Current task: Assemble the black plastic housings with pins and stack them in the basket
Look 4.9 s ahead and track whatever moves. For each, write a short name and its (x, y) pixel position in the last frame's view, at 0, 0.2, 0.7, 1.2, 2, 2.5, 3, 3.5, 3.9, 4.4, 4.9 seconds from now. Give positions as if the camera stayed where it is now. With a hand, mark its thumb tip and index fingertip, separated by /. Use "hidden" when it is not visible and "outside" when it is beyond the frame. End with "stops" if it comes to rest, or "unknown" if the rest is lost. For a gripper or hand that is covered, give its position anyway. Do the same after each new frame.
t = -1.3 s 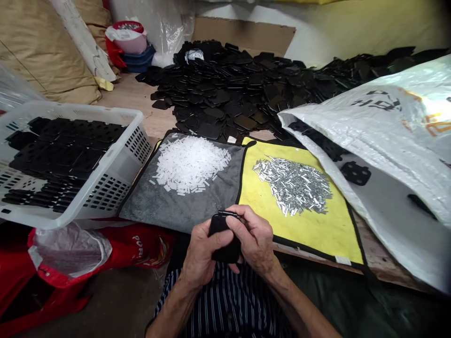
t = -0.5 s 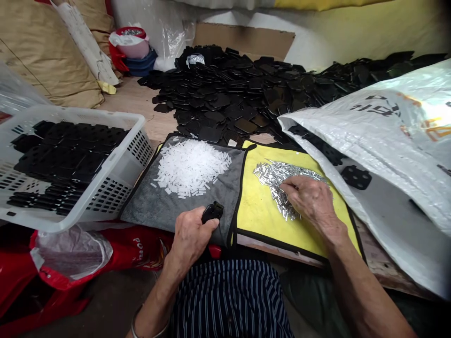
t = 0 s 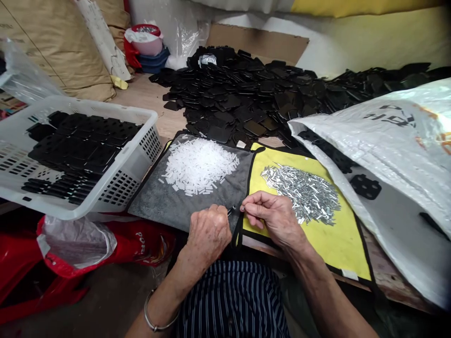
black plastic hinged housing: (231, 214) (232, 213) (234, 211) (235, 213) (230, 212) (221, 205) (216, 220) (217, 230) (207, 230) (205, 231) (187, 234)
small metal pin: hidden hidden hidden hidden hidden hidden hidden (237, 212) (219, 213) (210, 217) (193, 218)
left hand: (220, 218)/(222, 223) (220, 218)/(222, 222) (220, 217)/(223, 222) (221, 218)/(224, 221) (219, 218)/(223, 219) (221, 215)/(223, 202) (227, 221)/(212, 194) (223, 226)/(213, 200) (209, 226)/(203, 200) (204, 234)/(197, 203) (185, 234)/(178, 202)
right hand: (244, 204)/(245, 207) (238, 203)/(239, 203) (243, 201)/(241, 204) (244, 205)/(238, 203) (243, 206)/(236, 212) (256, 201)/(249, 189) (321, 194)/(319, 194) (241, 209)/(240, 210) (219, 214)/(220, 211) (214, 217)/(221, 214) (191, 216)/(196, 218)

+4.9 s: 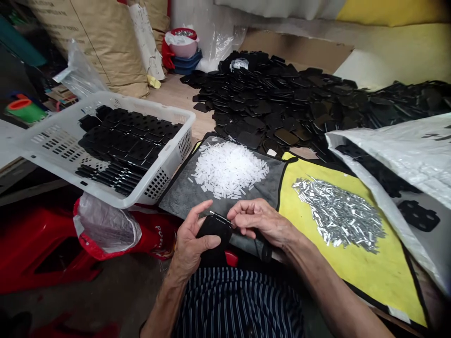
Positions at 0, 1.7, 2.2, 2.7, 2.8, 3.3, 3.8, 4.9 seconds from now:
black plastic hinged housing: (214, 237) (94, 147) (91, 148) (88, 140) stops
left hand: (223, 238)/(212, 203) (170, 249)/(176, 238) (175, 250)/(181, 240) (181, 249)/(185, 238) (184, 248)/(188, 238) (210, 266)/(221, 251) (251, 252)/(252, 236) (228, 201)/(247, 200)
right hand: (229, 221)/(231, 222) (86, 159)/(84, 154) (85, 160)/(84, 157) (73, 153)/(76, 152) (61, 149)/(71, 151) (280, 156)/(275, 157) (274, 136)/(281, 135) unknown

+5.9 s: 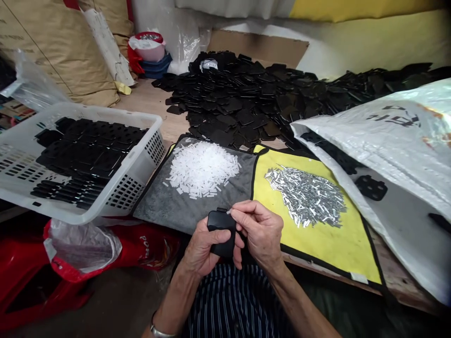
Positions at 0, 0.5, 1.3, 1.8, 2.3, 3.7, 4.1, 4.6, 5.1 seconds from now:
smooth black plastic cover: (221, 233) (230, 240) (279, 267) (258, 237) (233, 224) (225, 242) (228, 245) (227, 249) (227, 250)
black plastic plate with holes: (371, 188) (371, 188) (371, 188) (363, 195) (353, 204) (228, 235) (230, 238) (228, 241) (229, 242)
small white plastic pin: (229, 212) (234, 221) hidden hidden hidden hidden hidden hidden hidden
left hand: (230, 231)/(237, 226) (244, 248)/(249, 246) (295, 286)/(301, 281) (254, 221)/(276, 237) (225, 208)/(239, 207) (227, 222)/(237, 223) (230, 227)/(239, 228) (233, 238)/(236, 231) (232, 240)/(239, 239)
right hand: (233, 209)/(235, 210) (244, 224)/(243, 228) (283, 241)/(281, 243) unknown

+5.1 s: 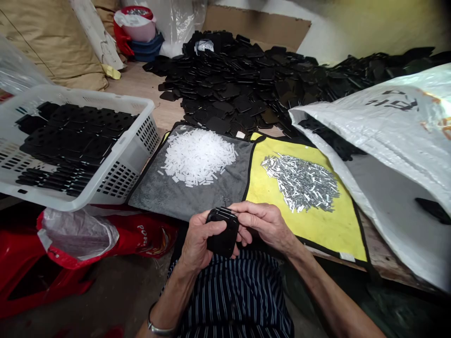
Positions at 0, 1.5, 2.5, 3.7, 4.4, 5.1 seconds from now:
smooth black plastic cover: (222, 233) (231, 236) (231, 198) (238, 197) (230, 199) (223, 200)
black plastic plate with holes: (223, 226) (231, 231) (236, 195) hidden hidden (227, 198)
small metal pin: hidden hidden (284, 177) (245, 192) hidden hidden
left hand: (227, 223)/(234, 223) (237, 223)/(237, 226) (225, 203)/(225, 208) (226, 203)/(230, 205) (230, 205)/(233, 208) (227, 206)/(221, 188)
right hand: (235, 214)/(224, 214) (234, 216)/(234, 219) (287, 174)/(285, 179) (248, 192)/(245, 189) (244, 204)/(234, 202) (274, 172)/(272, 176)

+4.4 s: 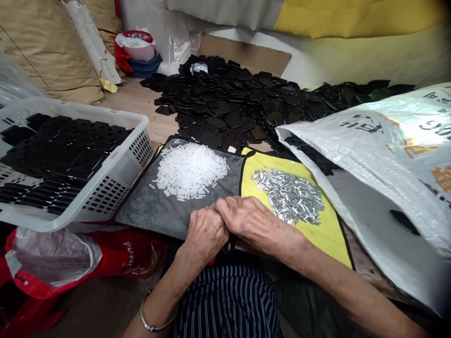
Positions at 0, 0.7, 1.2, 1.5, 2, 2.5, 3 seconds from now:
smooth black plastic cover: (220, 214) (212, 215) (204, 230) (205, 231) (206, 232) (202, 234) (198, 240)
black plastic plate with holes: hidden (213, 213) (206, 227) (207, 229) (207, 230) (204, 233) (201, 236)
small metal pin: hidden hidden hidden (236, 196) (221, 213) (211, 218) (199, 225)
left hand: (222, 221)/(225, 223) (219, 221)/(213, 203) (209, 234)/(198, 209) (209, 227)/(199, 206) (207, 228)/(200, 207) (201, 234)/(195, 210) (193, 243)/(185, 218)
right hand: (236, 220)/(225, 218) (264, 187)/(262, 190) (261, 188)/(263, 191) (235, 202)/(233, 198) (223, 216)/(222, 209) (214, 220)/(217, 213) (198, 225)/(207, 219)

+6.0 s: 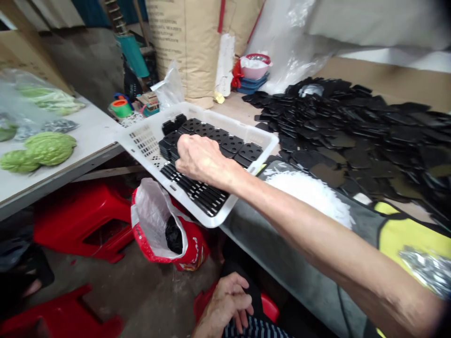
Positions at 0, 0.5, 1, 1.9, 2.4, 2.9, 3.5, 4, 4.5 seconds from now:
smooth black plastic cover: hidden hidden (354, 171) (346, 302) (356, 305) (358, 305) (438, 324) (417, 311) (349, 316)
black plastic plate with holes: hidden hidden hidden hidden hidden hidden outside outside (346, 305)
left hand: (249, 299)/(248, 288) outside (360, 324)/(361, 325) (331, 266)/(352, 271) (332, 262)/(373, 284) (339, 267)/(375, 289) outside/(450, 308) outside/(431, 297) (364, 305)/(361, 302)

